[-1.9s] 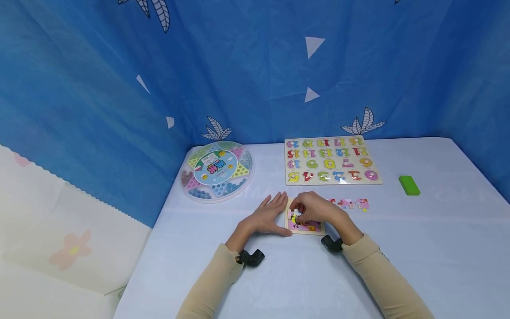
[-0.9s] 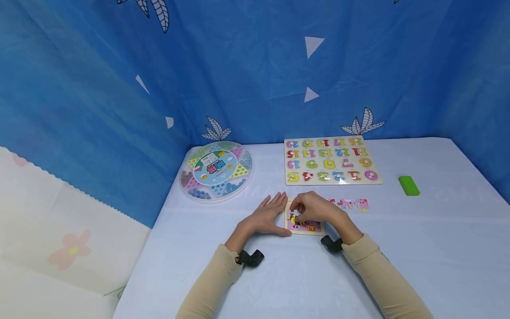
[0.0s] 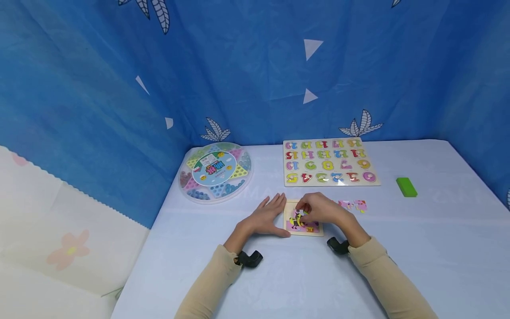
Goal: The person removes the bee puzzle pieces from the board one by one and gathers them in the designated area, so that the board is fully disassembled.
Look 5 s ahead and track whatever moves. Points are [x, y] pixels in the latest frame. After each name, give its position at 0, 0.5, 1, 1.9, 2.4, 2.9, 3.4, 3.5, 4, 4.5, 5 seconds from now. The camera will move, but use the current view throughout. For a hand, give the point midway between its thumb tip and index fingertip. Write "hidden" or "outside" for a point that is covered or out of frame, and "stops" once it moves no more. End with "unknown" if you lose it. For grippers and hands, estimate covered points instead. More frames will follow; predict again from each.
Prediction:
pink jigsaw piece with bee tail edge: [300, 214] [309, 214] [320, 215] [330, 219] [333, 219] [333, 218] [333, 218] [333, 219] [332, 219] [331, 220] hidden
right hand: [299, 218] [308, 218] [320, 219] [330, 224] [332, 224] [332, 223] [332, 222] [332, 223] [332, 223] [330, 221] [314, 219]

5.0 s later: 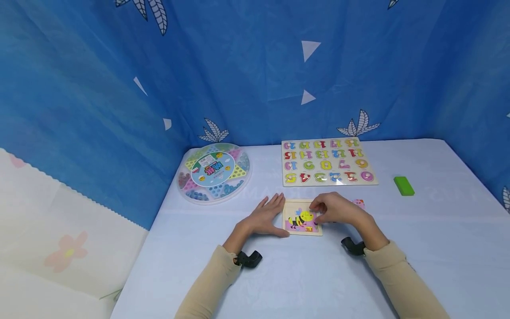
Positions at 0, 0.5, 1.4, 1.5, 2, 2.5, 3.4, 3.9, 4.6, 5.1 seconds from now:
jigsaw piece with bee wings and stripes: [300, 216] [300, 216] [301, 216] [301, 216] [300, 216] [301, 215] [302, 215] [306, 215] [317, 215] [328, 214]
right hand: [313, 219] [301, 219] [300, 218] [300, 218] [300, 218] [301, 218] [301, 218] [305, 217] [318, 218] [330, 216]

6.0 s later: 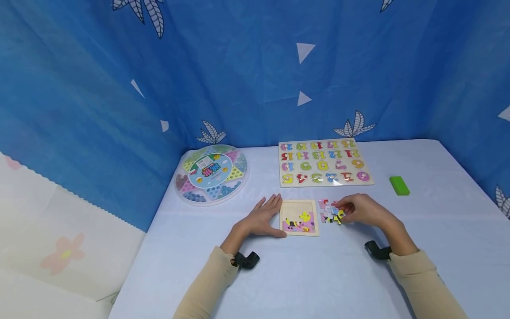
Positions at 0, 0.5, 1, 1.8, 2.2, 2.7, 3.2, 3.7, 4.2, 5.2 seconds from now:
right hand: [339, 218] [345, 220] [345, 221] [345, 222] [345, 222] [345, 221] [338, 220] [330, 220] [317, 220] [307, 221]

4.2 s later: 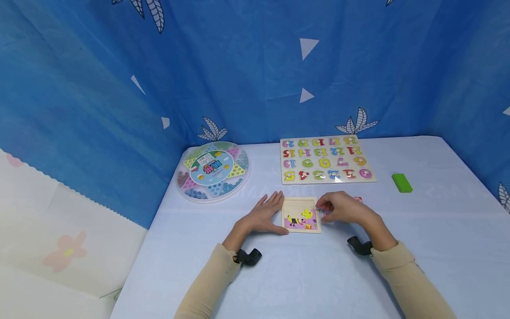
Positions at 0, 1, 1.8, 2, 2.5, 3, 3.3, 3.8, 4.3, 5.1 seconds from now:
right hand: [319, 217] [309, 218] stops

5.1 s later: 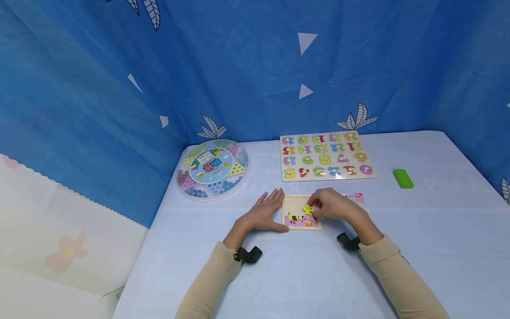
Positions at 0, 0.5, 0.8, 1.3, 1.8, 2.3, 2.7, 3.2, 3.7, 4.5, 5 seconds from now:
jigsaw piece with yellow bee head: [310, 209] [310, 209] [310, 209] [310, 209] [312, 210] [327, 211] [336, 211] [349, 212] [356, 211] [362, 213] [362, 213]
right hand: [310, 214] [310, 214] [309, 214] [310, 214] [313, 213] [328, 214] [338, 214] [351, 216] [359, 214] [364, 217] [363, 218]

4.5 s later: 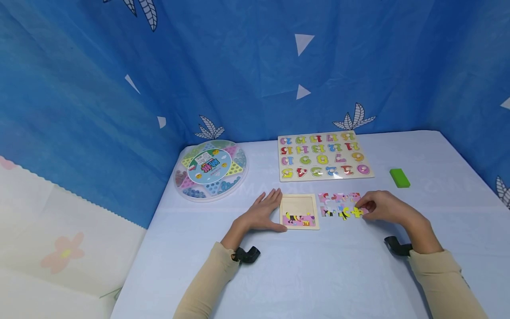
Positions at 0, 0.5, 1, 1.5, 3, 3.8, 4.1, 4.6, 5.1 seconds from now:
right hand: [361, 217] [360, 217] [360, 217] [360, 216] [320, 215] [294, 218] [289, 220] stops

